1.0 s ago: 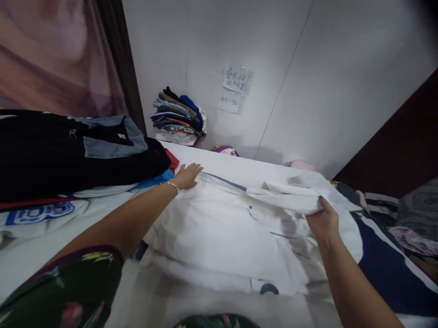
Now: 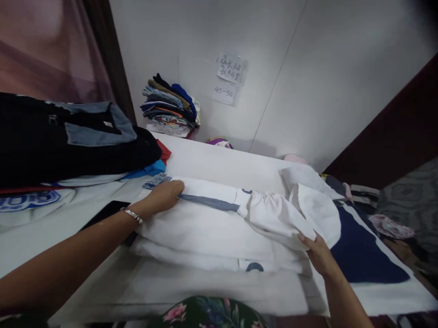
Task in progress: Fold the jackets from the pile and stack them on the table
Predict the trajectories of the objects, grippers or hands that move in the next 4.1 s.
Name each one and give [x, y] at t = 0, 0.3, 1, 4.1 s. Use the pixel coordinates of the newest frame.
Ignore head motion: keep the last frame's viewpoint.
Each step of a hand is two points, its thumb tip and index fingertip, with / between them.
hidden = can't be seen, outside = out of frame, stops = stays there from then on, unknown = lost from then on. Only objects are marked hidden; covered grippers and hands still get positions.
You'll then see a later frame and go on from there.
left hand: [175, 194]/[180, 194] [175, 197]/[179, 196] [223, 213]/[227, 196] [168, 198]/[170, 186]

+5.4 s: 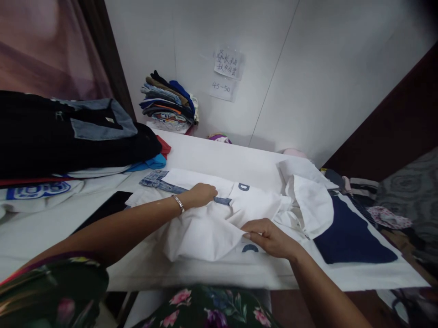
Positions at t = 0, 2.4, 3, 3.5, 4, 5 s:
white hooded jacket with denim trim: [226, 214] [224, 212] [218, 213] [215, 210] stops
left hand: [213, 198]/[213, 199] [164, 175]/[161, 168] unknown
right hand: [246, 234]/[239, 240] [267, 194]/[267, 197] [269, 193]/[266, 193] [254, 192]/[253, 182] [255, 197]/[257, 189] [249, 211]/[247, 200]

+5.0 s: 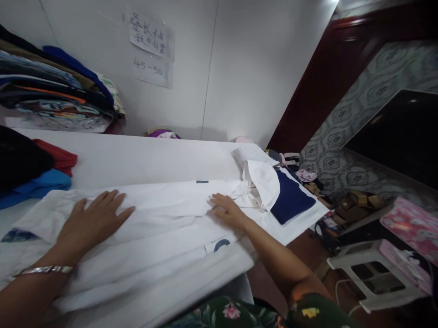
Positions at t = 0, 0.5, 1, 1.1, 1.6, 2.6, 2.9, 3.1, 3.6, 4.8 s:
white hooded jacket with denim trim: [168, 226] [171, 222] [161, 231] [160, 234] [159, 232] [164, 234] [164, 237] [159, 235] [163, 236] [158, 236]
right hand: [212, 211]/[209, 200] [268, 176]/[270, 177] [219, 204]/[212, 191] [220, 205]/[214, 196] [252, 205]/[250, 200] [239, 225]/[238, 208] [269, 189]/[264, 190] [269, 187]/[266, 189] [253, 197]/[254, 180] [207, 228]/[201, 210]

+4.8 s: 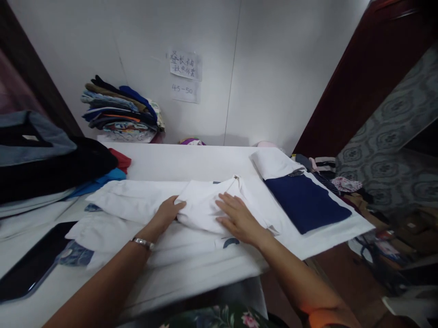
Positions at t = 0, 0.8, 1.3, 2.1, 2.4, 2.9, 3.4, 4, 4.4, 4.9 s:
white hooded jacket with denim trim: [178, 224] [178, 224] [181, 223] [180, 222] [177, 221] [178, 220] [178, 220] [199, 216] [235, 209] [241, 209]
left hand: [187, 200]/[186, 196] [208, 193]/[206, 187] [213, 189]/[208, 186] [203, 178]/[201, 180] [216, 208]/[219, 195] [216, 219]/[221, 204] [212, 222]/[218, 214] [220, 222]/[226, 211] [226, 236]/[230, 223] [159, 215]/[150, 208]
right hand: [217, 222]/[212, 205] [243, 195]/[237, 187] [244, 179]/[243, 181] [245, 179]/[243, 177] [254, 195]/[251, 188] [266, 208]/[263, 199] [266, 205]/[266, 200] [265, 191]/[265, 189] [289, 193]/[293, 194] [231, 213]/[226, 199]

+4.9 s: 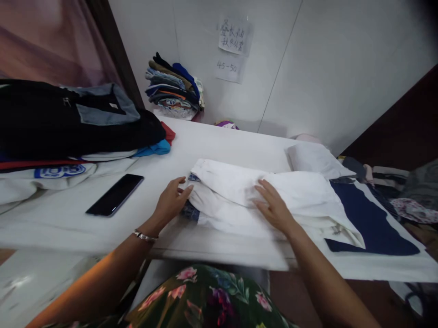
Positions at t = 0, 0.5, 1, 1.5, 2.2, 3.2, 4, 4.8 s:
white hooded jacket with denim trim: [267, 202] [265, 205] [261, 202] [258, 202] [254, 203] [253, 203] [249, 199] [246, 200]
left hand: [192, 186]/[185, 178] [195, 211]/[194, 186] [188, 209]/[189, 188] [195, 199]/[197, 188] [188, 193]/[199, 180] [208, 181]/[208, 174] [207, 183]/[206, 172] [216, 228]/[223, 217]
right hand: [255, 202]/[253, 188] [247, 207]/[244, 194] [246, 208]/[244, 196] [211, 199]/[210, 182] [217, 188]/[219, 180] [206, 188]/[205, 177] [240, 222]/[242, 206] [303, 241]/[298, 229]

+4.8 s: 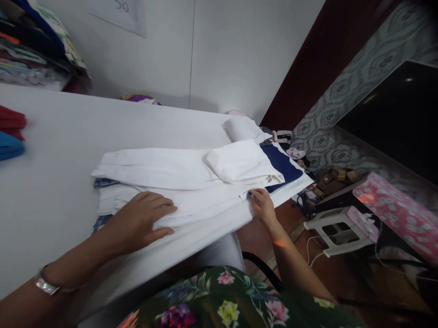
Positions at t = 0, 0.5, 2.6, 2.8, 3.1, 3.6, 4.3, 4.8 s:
left hand: [172, 229]/[177, 213] [165, 220]/[174, 217] unknown
right hand: [253, 198]/[248, 191] [255, 195]/[248, 191] [267, 177]/[266, 179] [267, 177]/[265, 180] [275, 177]/[273, 175] [257, 158]/[256, 154] [217, 157]/[215, 151] [215, 155]/[218, 153]

